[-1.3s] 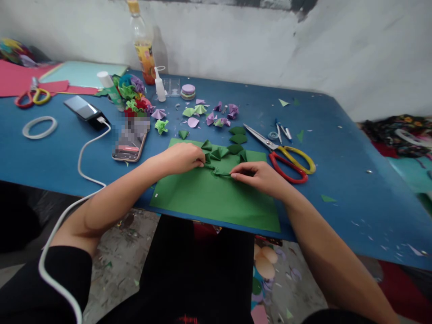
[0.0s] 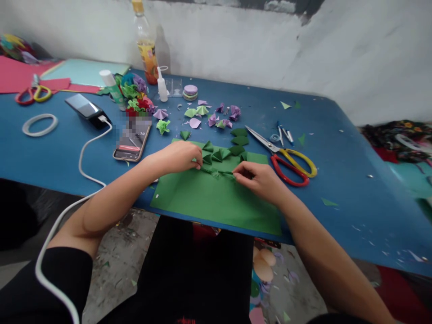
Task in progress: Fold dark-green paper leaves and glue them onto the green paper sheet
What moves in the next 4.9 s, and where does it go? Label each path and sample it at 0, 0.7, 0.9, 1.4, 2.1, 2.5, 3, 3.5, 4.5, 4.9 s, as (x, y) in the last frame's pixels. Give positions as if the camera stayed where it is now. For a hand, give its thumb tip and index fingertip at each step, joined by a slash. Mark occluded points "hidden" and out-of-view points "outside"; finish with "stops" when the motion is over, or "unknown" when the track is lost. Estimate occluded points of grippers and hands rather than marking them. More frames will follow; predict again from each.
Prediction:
left hand: (197, 164)/(198, 167) (196, 164)/(198, 167) (196, 164)/(198, 168) (197, 164)/(198, 168) (197, 164)/(198, 167) (196, 165)/(198, 168) (196, 165)/(198, 168) (197, 164)/(198, 168) (203, 166)/(205, 168) (210, 165)/(212, 169)

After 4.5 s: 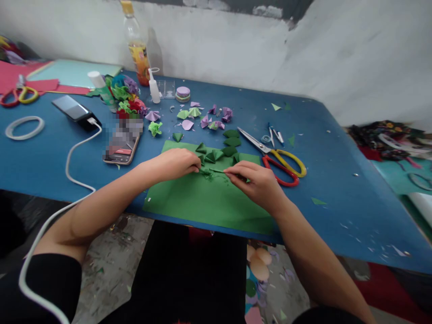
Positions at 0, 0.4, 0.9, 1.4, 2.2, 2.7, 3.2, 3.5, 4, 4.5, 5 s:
folded dark-green paper leaf: (213, 170) (216, 169) (217, 168) (212, 173) (209, 179) (215, 168) (218, 167) stops
left hand: (196, 168)/(198, 170) (202, 167)/(204, 171) (201, 159)/(204, 163) (196, 166)/(198, 169) (195, 167)/(196, 169) (200, 164)/(201, 166) (202, 164)/(204, 166) stops
right hand: (228, 173)/(222, 173) (229, 173)/(222, 173) (231, 170)/(227, 171) (225, 177)/(220, 177) (223, 186)/(218, 187) (229, 174)/(224, 174) (233, 171)/(228, 171) stops

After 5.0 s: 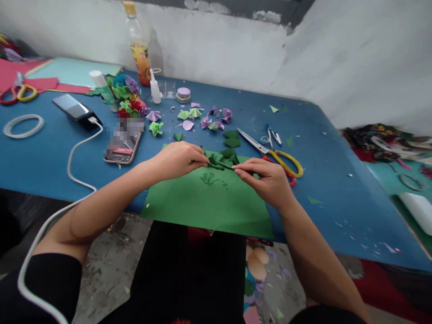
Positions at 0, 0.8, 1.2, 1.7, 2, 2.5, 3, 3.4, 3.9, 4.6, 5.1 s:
folded dark-green paper leaf: (220, 165) (211, 179) (207, 179) (209, 176) (208, 175) (205, 174) (205, 174) (207, 172) (206, 172) (212, 171) (211, 171)
large green paper sheet: (208, 192) (208, 192) (208, 192) (208, 192) (208, 188) (206, 187) (206, 186) (204, 185) stops
left hand: (205, 162)/(207, 164) (194, 171)/(195, 175) (190, 169)/(192, 173) (189, 167)/(191, 171) (188, 166)/(191, 170) (186, 165)/(189, 168) (186, 163)/(189, 167) stops
right hand: (235, 170)/(230, 170) (227, 182)/(221, 183) (225, 182)/(218, 183) (225, 179)/(219, 180) (227, 173)/(219, 174) (229, 170)/(218, 173) (227, 170)/(217, 172) (226, 170)/(217, 171) (225, 170)/(216, 173) (234, 168)/(222, 170) (234, 167)/(223, 170)

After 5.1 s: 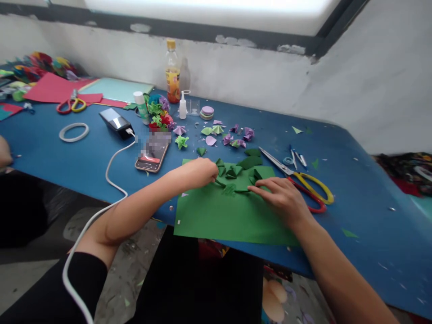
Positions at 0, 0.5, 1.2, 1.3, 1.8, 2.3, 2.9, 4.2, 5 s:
left hand: (210, 178)/(212, 181) (210, 178)/(212, 181) (219, 182)/(222, 184) (220, 182)/(222, 184) (221, 182)/(222, 186) (224, 185)/(227, 184) (229, 183)/(229, 186) stops
right hand: (257, 188)/(245, 189) (256, 186)/(243, 184) (256, 188)/(246, 188) (254, 190)/(244, 188) (249, 193)/(237, 190) stops

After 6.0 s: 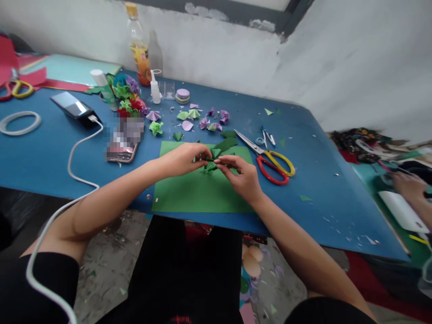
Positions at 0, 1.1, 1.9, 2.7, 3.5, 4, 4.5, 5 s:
folded dark-green paper leaf: (211, 165) (211, 165) (213, 172) (219, 167) (203, 183) (204, 179) (206, 170) (211, 170)
left hand: (206, 163)/(210, 159) (207, 171)/(205, 160) (197, 182)/(197, 160) (195, 184)/(198, 160) (187, 192)/(200, 158) stops
right hand: (218, 166)/(216, 158) (221, 164)/(217, 162) (225, 172)/(220, 171) (229, 169)/(221, 169) (215, 185)/(210, 187) (216, 184)/(211, 186) (222, 173)/(213, 177) (230, 171)/(218, 174)

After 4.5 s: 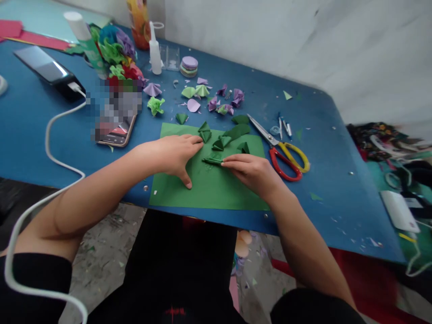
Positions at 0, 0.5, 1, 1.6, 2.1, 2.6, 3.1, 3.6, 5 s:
folded dark-green paper leaf: (213, 161) (219, 161) (225, 158) (221, 157) (219, 160) (215, 164) (219, 164) (217, 165) (221, 158)
left hand: (190, 186)/(208, 147) (190, 186)/(205, 145) (190, 186)/(204, 144) (189, 185)/(202, 145) (187, 180)/(201, 147) (189, 182)/(202, 147) (190, 181)/(201, 148) (191, 182)/(201, 148) (193, 182)/(203, 155)
right hand: (232, 165)/(221, 169) (241, 164)/(227, 167) (248, 160)/(232, 163) (244, 161)/(230, 163) (238, 164)/(224, 165) (235, 167)/(222, 169) (240, 167)/(226, 169) (236, 166)/(225, 169) (237, 156)/(227, 158)

